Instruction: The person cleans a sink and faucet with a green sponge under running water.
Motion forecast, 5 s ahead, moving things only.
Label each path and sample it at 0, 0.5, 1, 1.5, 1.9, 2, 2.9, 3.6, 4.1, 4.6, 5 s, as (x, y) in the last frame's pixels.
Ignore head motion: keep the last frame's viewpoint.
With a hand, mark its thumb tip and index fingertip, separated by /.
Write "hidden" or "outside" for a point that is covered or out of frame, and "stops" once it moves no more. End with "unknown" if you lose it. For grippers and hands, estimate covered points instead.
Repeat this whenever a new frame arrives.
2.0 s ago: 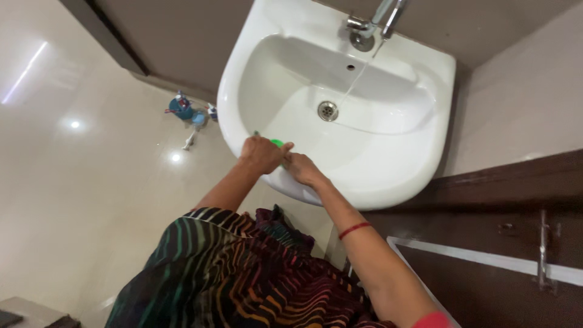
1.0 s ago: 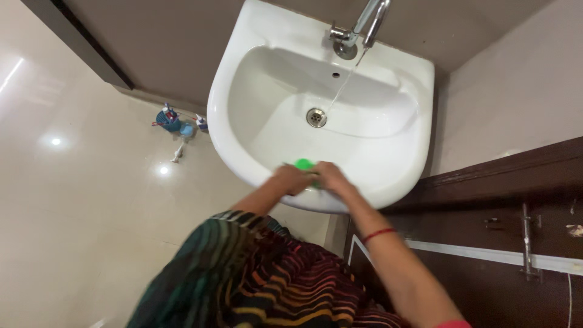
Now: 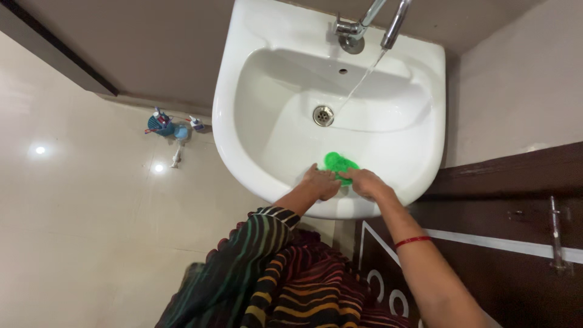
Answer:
green scrubbing sponge: (341, 168) (304, 150) (282, 135) (332, 156) (281, 137) (299, 141) (327, 169) (368, 166) (401, 140) (396, 117) (367, 150)
left hand: (337, 184)/(339, 180) (296, 171)/(296, 166) (280, 157)/(275, 143) (324, 184)/(323, 178) (280, 164)/(281, 159) (291, 167)/(296, 151) (323, 174)/(319, 175) (380, 181)/(370, 184) (404, 167)/(401, 155) (398, 145)/(392, 129) (378, 172)/(368, 157)
right hand: (359, 180)/(340, 170) (311, 164)/(295, 154) (294, 168)/(281, 144) (353, 173)/(331, 161) (296, 162)/(284, 146) (313, 164)/(300, 150) (334, 172)/(335, 172) (382, 173)/(375, 170) (409, 159)/(405, 148) (402, 128)/(398, 112) (375, 161)/(365, 147)

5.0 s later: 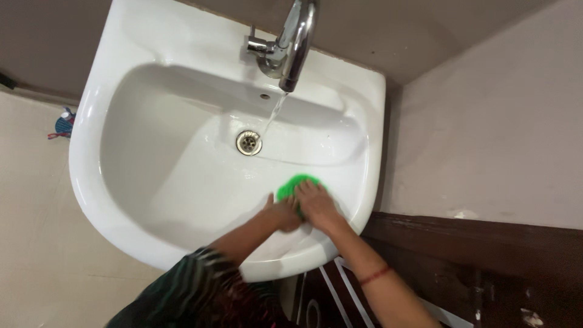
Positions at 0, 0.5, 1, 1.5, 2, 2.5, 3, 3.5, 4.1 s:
green scrubbing sponge: (298, 190) (293, 194) (320, 140) (302, 161) (293, 143) (187, 175) (186, 159) (211, 153) (226, 178)
left hand: (306, 219)/(300, 197) (303, 226)/(298, 198) (315, 180)/(316, 158) (302, 202)/(297, 178) (266, 193)/(265, 166) (206, 173)/(200, 148) (198, 179)/(194, 148) (225, 181)/(218, 144) (233, 193)/(231, 173)
right hand: (307, 203)/(298, 184) (301, 201)/(300, 194) (319, 148)/(319, 132) (299, 171)/(304, 154) (280, 160)/(292, 135) (208, 184)/(206, 164) (200, 171)/(201, 155) (215, 168)/(214, 148) (228, 197)/(226, 174)

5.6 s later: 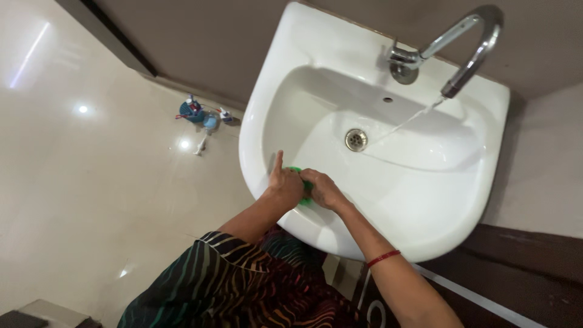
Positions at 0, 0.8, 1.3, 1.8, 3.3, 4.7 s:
green scrubbing sponge: (300, 183) (283, 90) (336, 52) (357, 59) (444, 98) (380, 92)
left hand: (296, 194)/(288, 190) (281, 117)/(281, 84) (321, 74)/(332, 48) (343, 77)/(352, 57) (419, 122)/(432, 95) (365, 130)/(375, 104)
right hand: (306, 191)/(298, 180) (287, 104)/(281, 82) (328, 69)/(332, 40) (346, 77)/(353, 49) (439, 109)/(439, 90) (380, 105)/(380, 82)

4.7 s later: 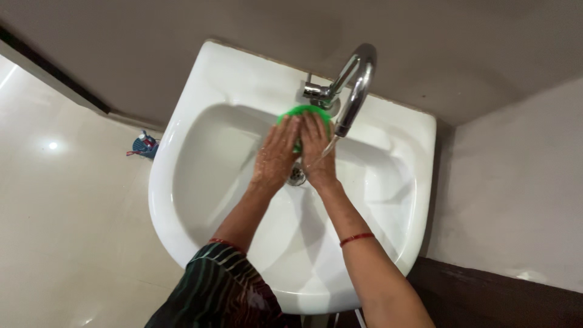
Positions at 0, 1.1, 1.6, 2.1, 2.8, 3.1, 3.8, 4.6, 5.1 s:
green scrubbing sponge: (304, 122) (307, 118) (312, 116) (310, 113) (343, 36) hidden hidden (353, 43) (346, 52)
left hand: (296, 160)/(303, 134) (300, 156)/(303, 117) (297, 149)/(310, 110) (290, 135)/(310, 105) (373, 51)/(372, 20) (369, 38)/(372, 31) (370, 28)/(372, 32) (355, 33)/(336, 9) (340, 25)/(341, 30)
right hand: (305, 135)/(300, 113) (321, 132)/(309, 118) (327, 133)/(311, 116) (329, 130)/(313, 110) (322, 81)/(347, 36) (344, 66)/(349, 67) (349, 63)/(352, 66) (342, 66)/(348, 34) (359, 24)/(348, 41)

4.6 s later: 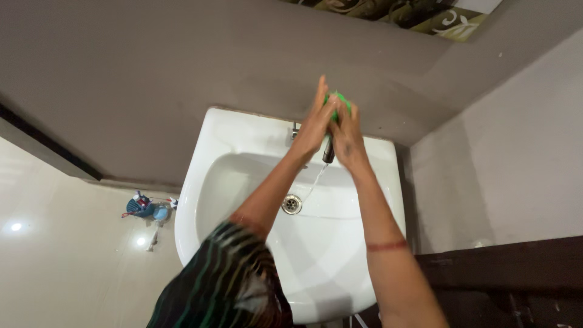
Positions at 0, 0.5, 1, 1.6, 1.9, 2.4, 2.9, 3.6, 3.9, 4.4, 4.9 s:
green scrubbing sponge: (337, 106) (329, 109) (336, 106) (342, 110) (326, 130) (330, 125) (336, 115) (327, 125) (338, 109) (328, 123) (324, 129)
left hand: (339, 101)/(319, 83) (322, 92)/(320, 93) (325, 114)/(339, 88) (331, 118)/(337, 94) (317, 130)/(324, 112) (318, 127)/(322, 110) (327, 116)/(331, 95) (317, 126)/(321, 107) (325, 121)/(328, 102) (314, 125)/(323, 108) (314, 133)/(317, 116)
right hand: (332, 123)/(332, 100) (337, 91)/(329, 101) (342, 116)/(340, 94) (343, 117)/(348, 99) (329, 134)/(330, 126) (331, 131)/(330, 127) (330, 124)/(333, 120) (327, 131)/(330, 121) (350, 116)/(341, 111) (346, 129)/(331, 126) (326, 137)/(330, 128)

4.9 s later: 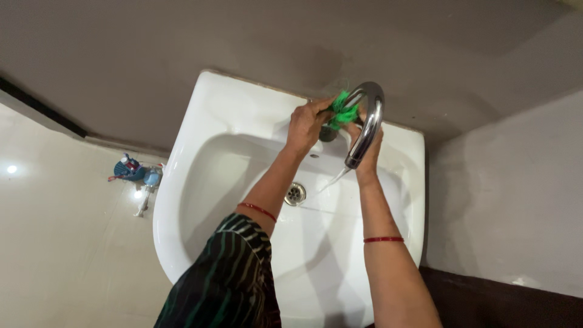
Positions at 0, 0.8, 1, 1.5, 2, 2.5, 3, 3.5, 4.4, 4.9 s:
green scrubbing sponge: (343, 109) (369, 89) (355, 99) (375, 95) (373, 102) (373, 100) (357, 91) (367, 89) (350, 94) (369, 122)
left hand: (330, 113)/(336, 91) (352, 97)/(359, 73) (343, 103)/(349, 82) (354, 100)/(373, 80) (351, 116)/(369, 97) (348, 109)/(366, 96) (341, 98)/(353, 79) (350, 99)/(363, 71) (330, 100)/(342, 84) (322, 118)/(327, 95)
right hand: (345, 119)/(351, 109) (375, 99)/(380, 84) (353, 109)/(357, 103) (383, 115)/(389, 93) (380, 125)/(384, 113) (384, 119)/(386, 112) (381, 97)/(362, 92) (372, 102)/(379, 83) (355, 105)/(360, 97) (368, 136)/(376, 126)

